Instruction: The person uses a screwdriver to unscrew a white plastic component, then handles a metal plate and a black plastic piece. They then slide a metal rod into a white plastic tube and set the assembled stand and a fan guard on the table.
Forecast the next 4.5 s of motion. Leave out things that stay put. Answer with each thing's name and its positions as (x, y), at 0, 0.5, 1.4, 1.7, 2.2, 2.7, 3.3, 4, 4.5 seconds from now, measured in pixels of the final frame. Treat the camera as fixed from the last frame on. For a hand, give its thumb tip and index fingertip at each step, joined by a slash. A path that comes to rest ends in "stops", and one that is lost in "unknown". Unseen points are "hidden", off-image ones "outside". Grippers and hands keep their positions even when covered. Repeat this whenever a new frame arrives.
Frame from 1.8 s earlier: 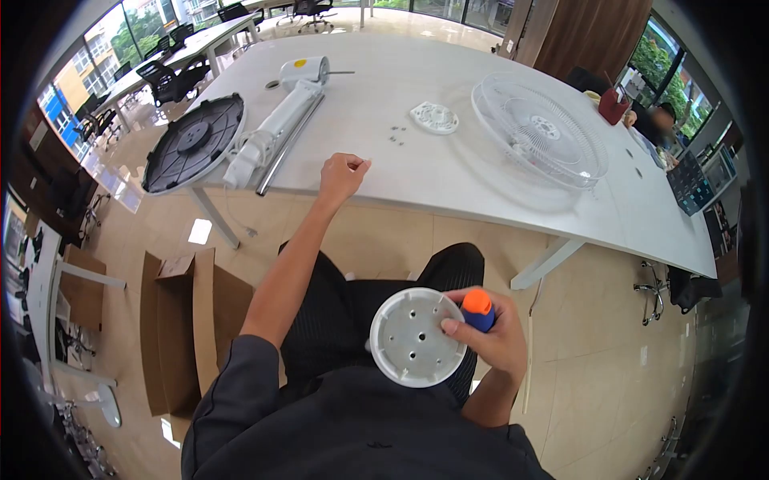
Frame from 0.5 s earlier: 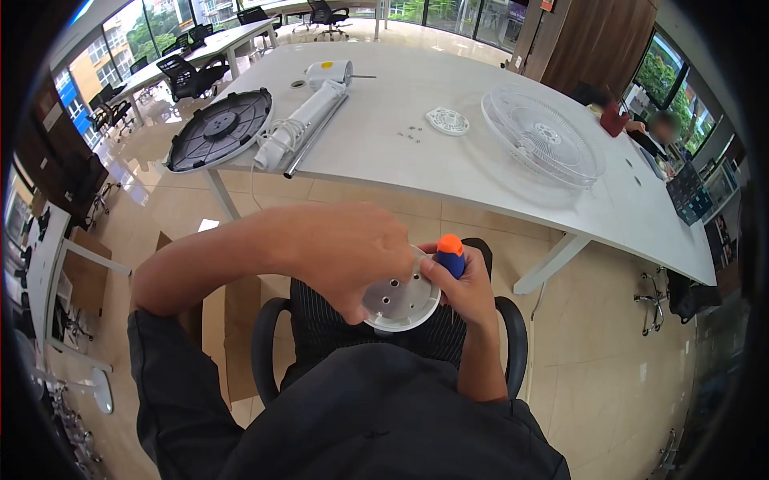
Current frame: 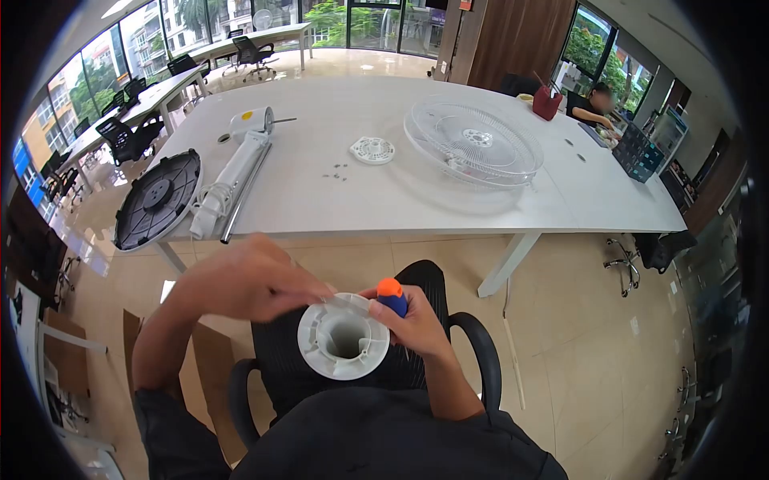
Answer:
white plastic tube with flared end: (344, 337) (353, 340) (353, 307) (348, 302) (452, 236) (281, 205) (268, 183) (260, 181) (262, 177)
orange and blue screwdriver: (392, 299) (407, 287) (410, 285) (419, 255) (579, 230) (291, 235) (377, 203) (393, 186) (393, 189)
open cardboard box: (192, 366) (192, 366) (192, 366) (192, 366) (192, 366) (192, 366) (192, 366) (192, 366) (168, 394)
left hand: (312, 301)/(329, 292) (292, 182)/(297, 175) (284, 188)/(289, 174) (318, 267)/(335, 258) (272, 284)/(338, 263) (234, 215)/(256, 211) (255, 195)/(244, 188) (230, 211)/(216, 203) (202, 409)/(188, 418)
right hand: (366, 307)/(358, 303) (384, 292)/(377, 283) (400, 290)/(393, 291) (405, 264)/(401, 258) (548, 253)/(529, 224) (269, 246)/(263, 219) (370, 210)/(368, 191) (392, 198)/(382, 189) (387, 196)/(382, 180)

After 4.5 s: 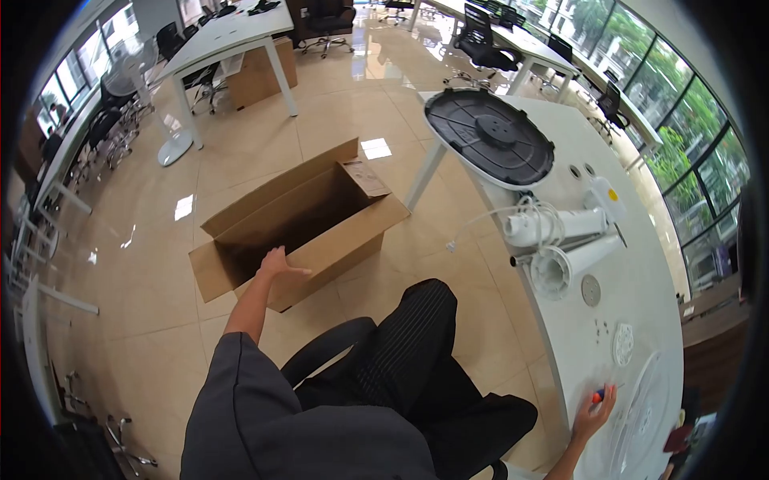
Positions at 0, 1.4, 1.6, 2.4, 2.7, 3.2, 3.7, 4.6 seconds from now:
black plastic star knob: hidden hidden hidden (536, 197) (543, 204) (553, 200) (625, 313) (588, 333)
open cardboard box: (300, 228) (356, 248) (347, 247) (416, 257) stops
left hand: (303, 269)/(284, 253) (431, 230)/(421, 203) (431, 246)/(414, 235) (535, 197)/(553, 190) (530, 187)/(546, 185) (552, 193)/(548, 190) (627, 305)/(629, 301) (578, 348)/(593, 318)
right hand: (595, 396)/(608, 386) (594, 396)/(619, 393) (593, 395)/(619, 391) (598, 402)/(621, 399) (595, 400)/(618, 397) (596, 400)/(619, 398) (602, 368)/(614, 366) (600, 334)/(605, 331)

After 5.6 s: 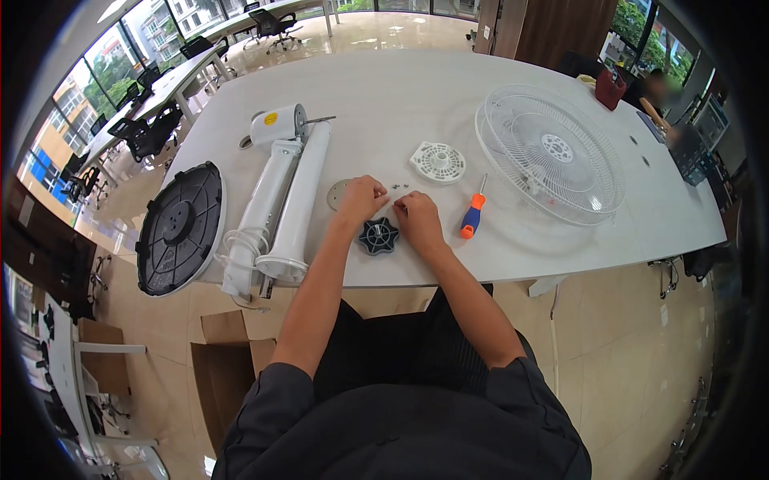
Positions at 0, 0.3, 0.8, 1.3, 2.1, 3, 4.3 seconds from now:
left hand: (384, 199)/(380, 195) (381, 195)/(378, 195) (375, 189)/(372, 188) (365, 236)/(363, 235) (371, 238)/(368, 235) (380, 257)/(361, 230) (381, 256)/(360, 230)
right hand: (398, 209)/(398, 204) (396, 210)/(395, 198) (387, 224)/(384, 209) (398, 208)/(403, 201) (382, 226)/(384, 224) (394, 192)/(400, 189) (383, 227)/(383, 222)

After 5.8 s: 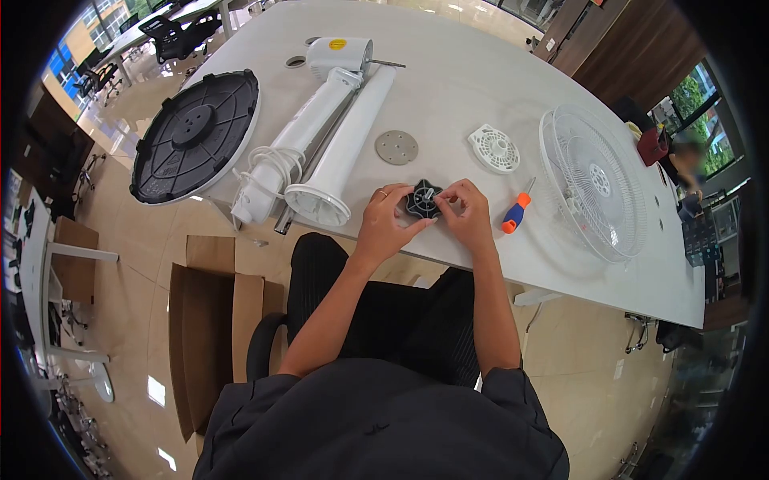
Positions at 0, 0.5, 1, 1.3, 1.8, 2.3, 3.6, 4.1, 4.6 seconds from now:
round metal plate with holes: (396, 148) (396, 148) (396, 148) (396, 148) (427, 132) (434, 191) stops
left hand: (427, 222)/(414, 189) (427, 222)/(412, 190) (428, 225)/(415, 188) (429, 223)/(413, 186) (436, 227)/(414, 186) (434, 224)/(415, 188) (430, 225)/(413, 204) stops
right hand: (439, 202)/(443, 198) (430, 204)/(435, 201) (463, 183)/(464, 183) (404, 161)/(424, 129) (420, 156)/(433, 117) (428, 203)/(443, 165) (433, 218)/(456, 199) (462, 226)/(469, 215) (469, 225)/(468, 219)

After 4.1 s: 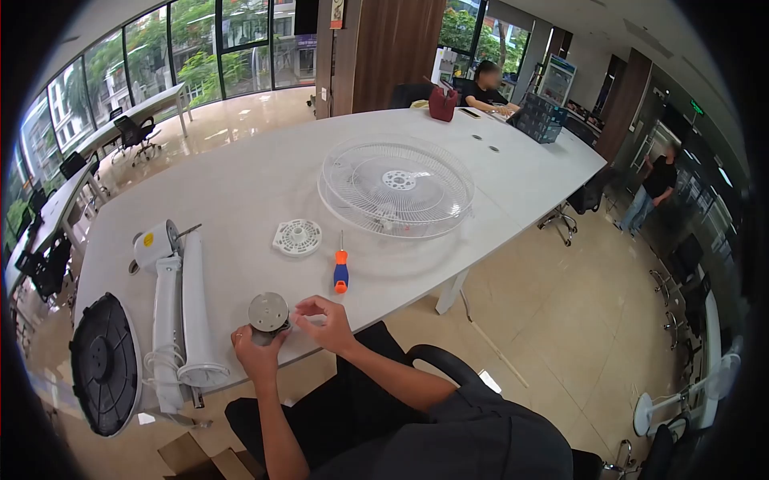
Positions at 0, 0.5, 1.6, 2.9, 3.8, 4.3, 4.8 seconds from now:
right hand: (293, 320)/(297, 307) (301, 314)/(303, 308) (274, 296)/(269, 289) (278, 296)/(275, 288) (287, 284)/(290, 297) (285, 284)/(286, 295) (291, 285)/(291, 290)

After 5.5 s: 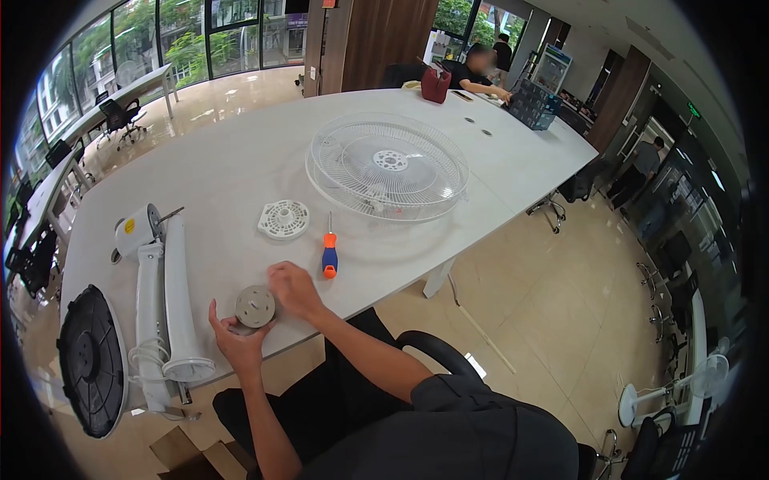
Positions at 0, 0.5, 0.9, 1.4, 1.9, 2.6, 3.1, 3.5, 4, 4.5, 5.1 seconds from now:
round metal plate with holes: (255, 306) (256, 306) (255, 306) (257, 305) (258, 308) (252, 312) (275, 364) (279, 453) (332, 429) (375, 368) (361, 199)
black plastic star knob: hidden hidden hidden hidden hidden (249, 323) (273, 372) (290, 461) (352, 428) (352, 315) (355, 211)
white wire fan guard: (389, 162) (389, 162) (389, 162) (389, 162) (389, 162) (389, 162) (389, 162) (389, 162) (389, 162) (389, 162) (397, 147)
left hand: (271, 324)/(215, 301) (270, 323)/(216, 300) (270, 323)/(218, 301) (272, 323)/(220, 301) (272, 324)/(223, 304) (266, 330)/(220, 308) (282, 433)/(217, 383) (232, 445)/(260, 437) (298, 418)/(297, 390) (357, 350)/(379, 350) (351, 189)/(352, 200)
right hand: (266, 278)/(267, 280) (280, 272)/(278, 279) (273, 276)/(273, 277) (278, 271)/(279, 286) (278, 272)/(281, 280) (253, 312)/(248, 275) (289, 389)/(260, 340) (303, 472)/(244, 441) (347, 447)/(317, 409) (406, 350)/(397, 291) (445, 166)/(449, 165)

